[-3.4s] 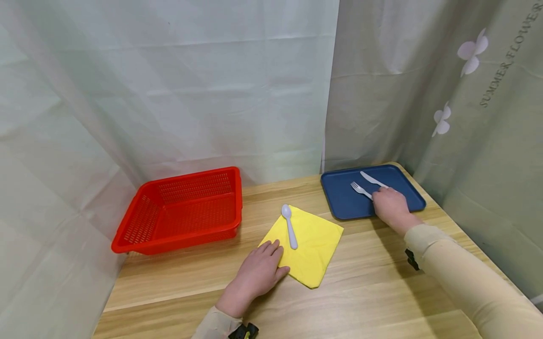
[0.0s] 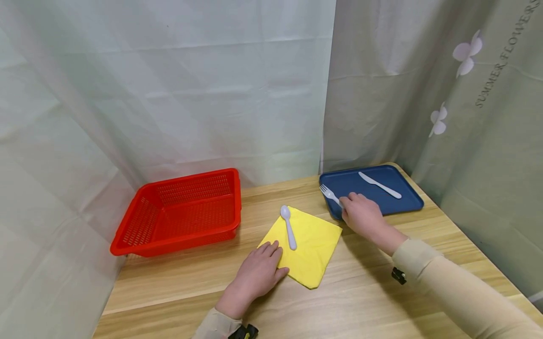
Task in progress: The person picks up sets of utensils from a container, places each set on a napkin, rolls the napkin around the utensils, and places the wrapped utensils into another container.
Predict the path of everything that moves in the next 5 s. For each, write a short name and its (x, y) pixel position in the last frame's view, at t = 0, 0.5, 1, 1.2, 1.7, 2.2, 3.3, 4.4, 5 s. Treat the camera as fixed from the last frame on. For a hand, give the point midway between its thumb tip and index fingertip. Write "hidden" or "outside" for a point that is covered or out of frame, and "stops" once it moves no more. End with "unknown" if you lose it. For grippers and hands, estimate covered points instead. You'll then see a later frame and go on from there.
white plastic fork: (335, 200) (324, 204) (315, 210) (313, 211) (308, 215) (304, 216) (303, 217) (299, 222) (297, 225)
right hand: (335, 206) (323, 211) (313, 215) (311, 217) (305, 221) (302, 223) (300, 227) (294, 230) (290, 232)

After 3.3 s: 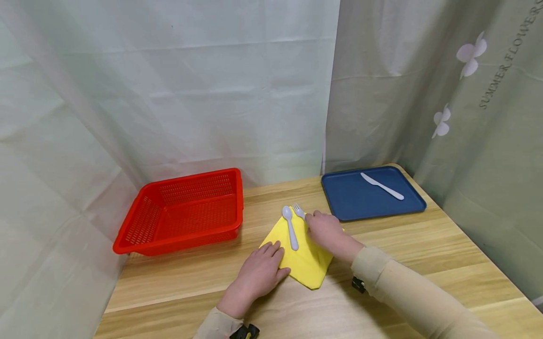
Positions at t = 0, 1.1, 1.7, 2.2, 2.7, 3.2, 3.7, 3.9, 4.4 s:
white plastic fork: (305, 218) (301, 222) (298, 225) stops
right hand: (301, 227) (296, 231) (291, 232) (289, 234) (288, 235) (289, 233) (289, 231) stops

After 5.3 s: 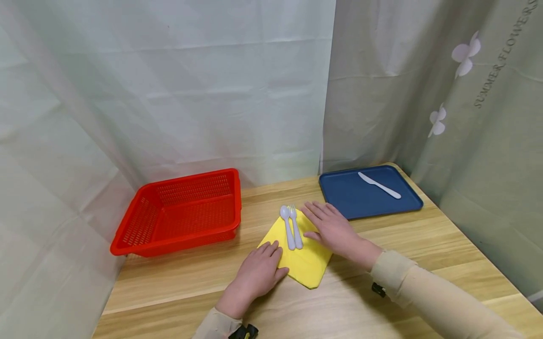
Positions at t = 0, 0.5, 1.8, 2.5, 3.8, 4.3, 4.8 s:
right hand: (295, 222) (301, 220) (317, 212) unknown

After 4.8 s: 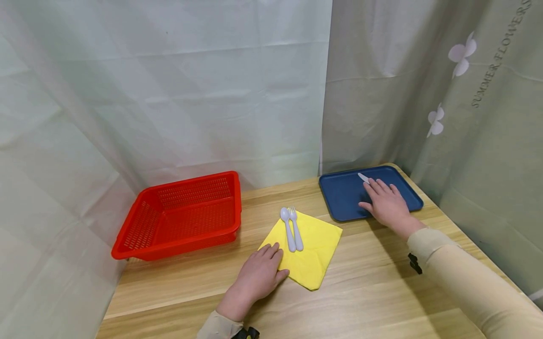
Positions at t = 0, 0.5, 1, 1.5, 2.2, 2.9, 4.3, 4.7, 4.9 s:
white plastic knife: (377, 185) (377, 185) (377, 185) (377, 185) (378, 186) (376, 189) (373, 194) stops
right hand: (354, 194) (361, 194) (366, 195) (368, 195) (370, 195) (372, 197) stops

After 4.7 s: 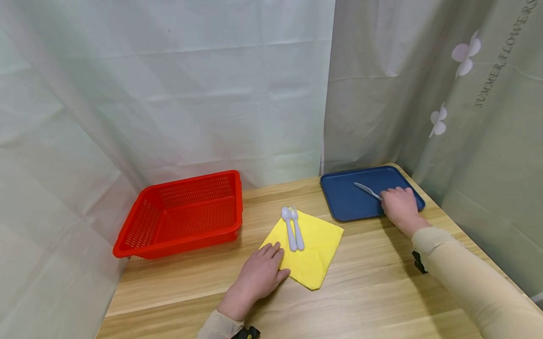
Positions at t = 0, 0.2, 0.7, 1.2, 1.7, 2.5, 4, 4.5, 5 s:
white plastic knife: (374, 195) (373, 195) (370, 192) (358, 192) (349, 194) (335, 201) (312, 217) (307, 219) (304, 224)
right hand: (376, 200) (375, 200) (371, 199) (357, 199) (346, 201) (332, 208) (305, 227) (299, 226) (298, 229)

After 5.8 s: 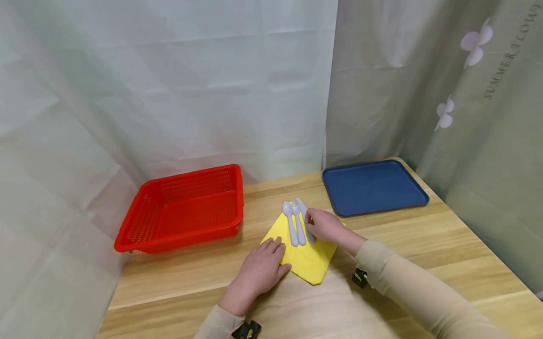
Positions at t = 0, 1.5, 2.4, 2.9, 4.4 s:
left hand: (279, 257) (279, 254) (290, 270) (291, 273) (289, 266)
right hand: (299, 225) (304, 240) (310, 266) (313, 269) (308, 255)

